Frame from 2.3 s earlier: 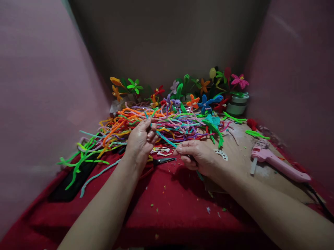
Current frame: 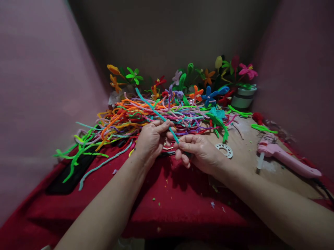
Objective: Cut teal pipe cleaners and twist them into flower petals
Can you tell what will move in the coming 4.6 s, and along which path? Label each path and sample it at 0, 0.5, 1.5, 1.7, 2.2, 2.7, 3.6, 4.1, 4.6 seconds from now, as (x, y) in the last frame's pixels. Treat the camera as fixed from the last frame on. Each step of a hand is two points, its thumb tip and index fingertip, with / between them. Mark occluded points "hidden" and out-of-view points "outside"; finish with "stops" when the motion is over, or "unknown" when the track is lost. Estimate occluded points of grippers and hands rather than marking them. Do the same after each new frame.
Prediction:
teal pipe cleaner: (161, 117) (159, 115) (164, 122) (165, 123) (170, 115) (174, 115) (167, 115) (169, 117) (172, 104)
scissors with red and yellow handles: (161, 154) (161, 154) (161, 154) (161, 154) (157, 156) (151, 144) (163, 144) (163, 146) (156, 159)
left hand: (172, 122)/(173, 124) (174, 120)/(168, 126) (173, 122)/(167, 128) (172, 121)/(167, 129) (149, 158)/(148, 160) (145, 152)/(150, 142) (150, 153)/(158, 144) (152, 157)/(162, 145) (146, 163)/(157, 158)
right hand: (177, 143)/(178, 148) (178, 139)/(179, 142) (176, 144)/(177, 146) (175, 145)/(177, 146) (183, 136)/(182, 134) (185, 134)/(183, 133) (184, 137)/(184, 135) (183, 138)/(184, 135) (187, 132)/(187, 132)

